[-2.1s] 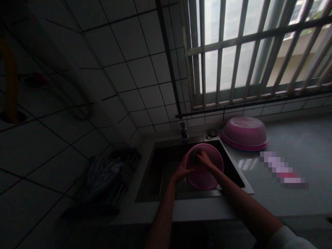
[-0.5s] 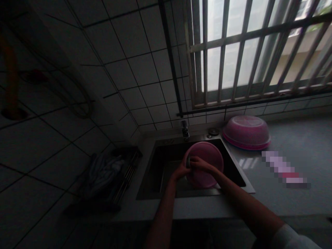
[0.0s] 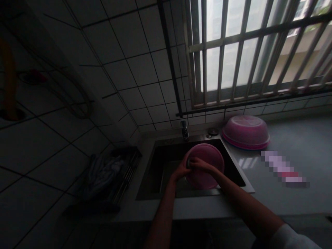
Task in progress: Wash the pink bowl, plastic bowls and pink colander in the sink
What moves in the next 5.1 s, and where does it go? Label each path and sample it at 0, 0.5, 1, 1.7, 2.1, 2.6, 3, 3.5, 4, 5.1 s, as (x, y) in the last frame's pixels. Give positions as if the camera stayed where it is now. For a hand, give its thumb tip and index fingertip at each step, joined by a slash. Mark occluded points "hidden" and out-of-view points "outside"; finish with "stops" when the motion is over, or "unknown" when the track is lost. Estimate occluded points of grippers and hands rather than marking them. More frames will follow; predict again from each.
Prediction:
dark scrubbing sponge: (189, 163) (189, 165) (188, 162) (194, 151) (190, 159) (190, 162) (189, 163) (189, 161) (190, 158) (189, 158)
right hand: (189, 166)/(187, 165) (190, 167)/(188, 166) (189, 162)/(188, 162) (195, 151)/(196, 153) (190, 159)/(190, 160) (191, 164)/(189, 162) (190, 165)/(188, 164) (189, 163)/(187, 163) (189, 158)/(188, 159) (190, 158)/(190, 159)

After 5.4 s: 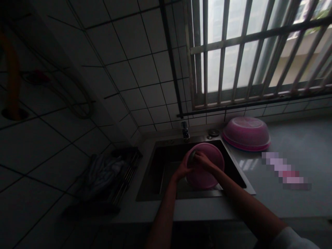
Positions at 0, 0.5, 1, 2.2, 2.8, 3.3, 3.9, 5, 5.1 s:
dark scrubbing sponge: (192, 157) (191, 159) (190, 163) (197, 152) (195, 153) (198, 151) (194, 154) (190, 163) (191, 160)
right hand: (193, 157)/(192, 156) (192, 160)/(191, 159) (191, 163)/(189, 161) (196, 153)/(196, 153) (195, 153)/(194, 153) (197, 151)/(196, 151) (194, 154)/(194, 154) (189, 165)/(188, 164) (191, 160)/(190, 160)

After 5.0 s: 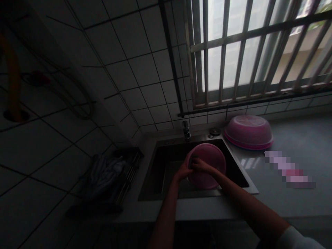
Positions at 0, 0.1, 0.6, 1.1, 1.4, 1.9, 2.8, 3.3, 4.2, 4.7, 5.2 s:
dark scrubbing sponge: (191, 163) (192, 160) (192, 159) (190, 160) (193, 156) (193, 158) (193, 155) (193, 155) (196, 153) (193, 156) (194, 156)
right hand: (191, 164)/(189, 163) (192, 160)/(191, 159) (192, 158)/(191, 159) (190, 162)/(188, 163) (193, 157)/(192, 157) (194, 158)/(192, 157) (193, 156)/(193, 157) (193, 157)/(192, 157) (195, 155)/(194, 154) (193, 158)/(192, 158) (194, 156)/(193, 155)

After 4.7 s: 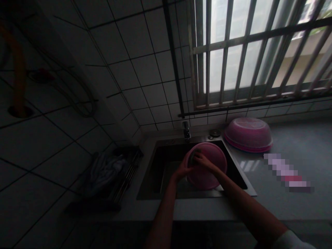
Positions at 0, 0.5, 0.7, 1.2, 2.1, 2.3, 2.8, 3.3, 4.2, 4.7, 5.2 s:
dark scrubbing sponge: (193, 157) (194, 157) (190, 161) (191, 161) (190, 160) (195, 154) (194, 155) (196, 153) (196, 156) (199, 153) (200, 153)
right hand: (193, 159)/(192, 158) (194, 156)/(192, 156) (191, 161)/(190, 161) (192, 160)/(191, 160) (190, 163)/(189, 162) (195, 154)/(194, 155) (194, 156)/(193, 156) (197, 152)/(196, 152) (194, 155)/(192, 155) (197, 152)/(195, 151) (197, 152)/(196, 153)

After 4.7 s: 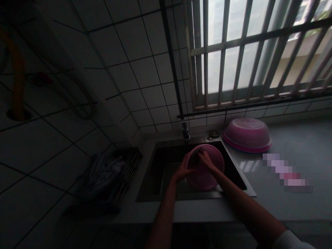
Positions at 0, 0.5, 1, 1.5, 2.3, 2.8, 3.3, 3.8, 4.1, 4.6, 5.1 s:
dark scrubbing sponge: (198, 154) (199, 154) (198, 153) (198, 154) (188, 163) (189, 164) (190, 163) (189, 162) (196, 156) stops
right hand: (196, 153)/(194, 152) (197, 153)/(196, 153) (197, 152)/(196, 152) (198, 151)/(196, 151) (189, 165)/(187, 165) (190, 165)/(188, 164) (191, 163)/(189, 162) (190, 162)/(188, 162) (195, 154)/(193, 155) (198, 150)/(197, 151) (197, 151)/(196, 151)

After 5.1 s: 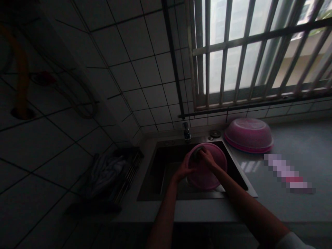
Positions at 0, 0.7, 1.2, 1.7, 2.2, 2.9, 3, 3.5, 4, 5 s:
small pink plastic bowl: (206, 167) (206, 167) (207, 168) (203, 161) (206, 165) stops
dark scrubbing sponge: (198, 154) (189, 164) (190, 162) (189, 164) (190, 163) (194, 158) (198, 153) (197, 155) (198, 155) (194, 158)
right hand: (197, 151)/(197, 151) (190, 166)/(189, 165) (191, 162)/(190, 162) (190, 165)/(188, 167) (191, 164)/(189, 164) (195, 156)/(194, 157) (199, 151)/(198, 152) (197, 152)/(196, 154) (198, 152)/(196, 153) (194, 156)/(194, 157)

